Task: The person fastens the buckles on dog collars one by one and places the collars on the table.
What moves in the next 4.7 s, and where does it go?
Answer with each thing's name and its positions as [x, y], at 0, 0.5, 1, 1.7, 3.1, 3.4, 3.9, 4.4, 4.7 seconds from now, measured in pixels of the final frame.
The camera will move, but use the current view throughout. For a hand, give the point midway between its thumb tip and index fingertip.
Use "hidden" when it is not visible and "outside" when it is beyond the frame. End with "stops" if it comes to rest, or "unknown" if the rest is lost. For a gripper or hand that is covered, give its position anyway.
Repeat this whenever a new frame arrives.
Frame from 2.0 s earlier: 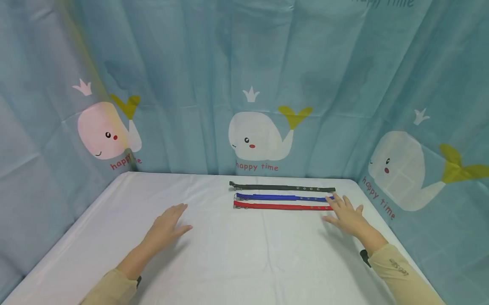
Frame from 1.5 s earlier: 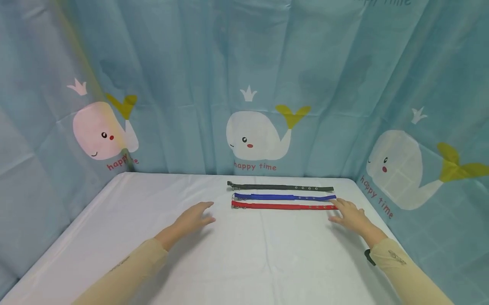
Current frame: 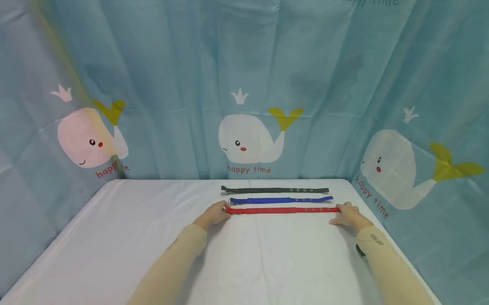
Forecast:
red dog collar: [283, 210] [282, 214] [285, 214] [282, 214] [262, 228] [260, 230] [257, 230] [254, 229] [252, 228]
left hand: [225, 215] [222, 212] [223, 212] [230, 206] [219, 204] stops
right hand: [332, 216] [339, 220] [337, 216] [321, 208] [291, 202] [289, 203] [280, 207] [272, 212] [267, 213]

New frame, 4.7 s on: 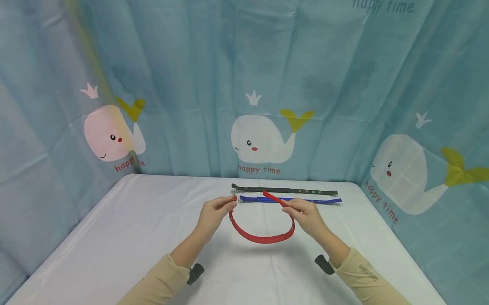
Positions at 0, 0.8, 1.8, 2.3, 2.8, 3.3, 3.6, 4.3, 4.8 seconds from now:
red dog collar: [262, 224] [260, 222] [260, 223] [258, 225] [257, 224] [256, 224] [252, 222] [249, 223] [246, 221]
left hand: [231, 202] [235, 204] [240, 207] [241, 209] [242, 208] stops
right hand: [277, 210] [267, 210] [261, 212] [260, 213] [258, 214] [260, 216] [262, 217] [257, 219] [257, 222]

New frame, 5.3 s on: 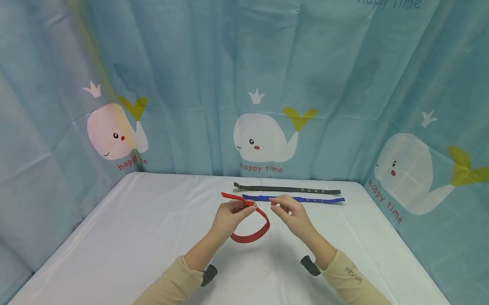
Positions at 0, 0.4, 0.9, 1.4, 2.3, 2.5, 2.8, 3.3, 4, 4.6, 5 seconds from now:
red dog collar: [249, 221] [254, 230] [252, 234] [254, 228] [251, 226] [250, 226] [250, 224] [247, 220] [245, 215] [242, 218] [241, 221]
left hand: [250, 207] [261, 219] [261, 226] [252, 220] [249, 218] [250, 219] [247, 217] stops
right hand: [264, 207] [250, 206] [251, 209] [261, 200] [259, 198] [260, 195] [263, 197] [263, 206] [252, 215] stops

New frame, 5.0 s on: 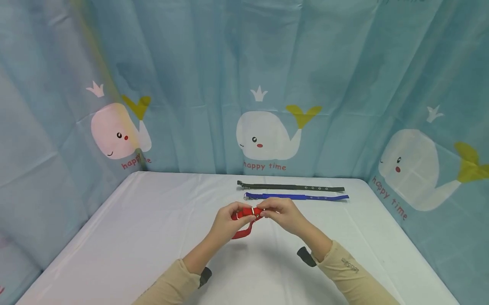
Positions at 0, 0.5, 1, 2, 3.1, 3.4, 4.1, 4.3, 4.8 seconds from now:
red dog collar: [245, 219] [243, 225] [240, 225] [242, 231] [246, 228] [247, 228] [246, 227] [249, 227] [249, 224]
right hand: [255, 212] [255, 215] [251, 218] [241, 212] [256, 201] [257, 201] [250, 211] [252, 212] [256, 207]

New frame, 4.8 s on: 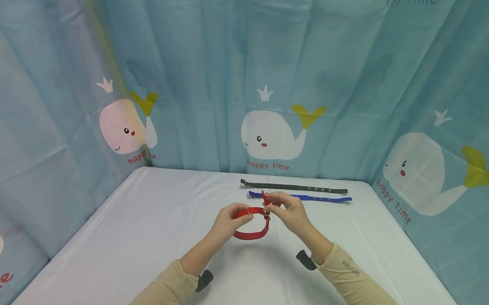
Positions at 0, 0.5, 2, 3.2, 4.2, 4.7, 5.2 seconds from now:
red dog collar: [252, 221] [249, 218] [244, 221] [226, 219] [214, 210] [212, 201] [210, 194]
left hand: [247, 214] [247, 211] [243, 210] [214, 202] [196, 205] [191, 199] [190, 194]
right hand: [260, 205] [259, 210] [254, 214] [236, 237] [223, 219] [221, 208] [220, 200]

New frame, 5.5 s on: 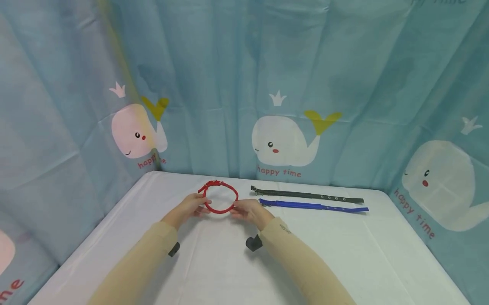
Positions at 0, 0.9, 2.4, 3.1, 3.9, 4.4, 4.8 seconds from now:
left hand: [200, 199] [203, 197] [201, 203] [208, 210] [226, 213] [235, 213] [240, 211]
right hand: [228, 204] [227, 203] [232, 205] [260, 209] [297, 215] [311, 216] [321, 215]

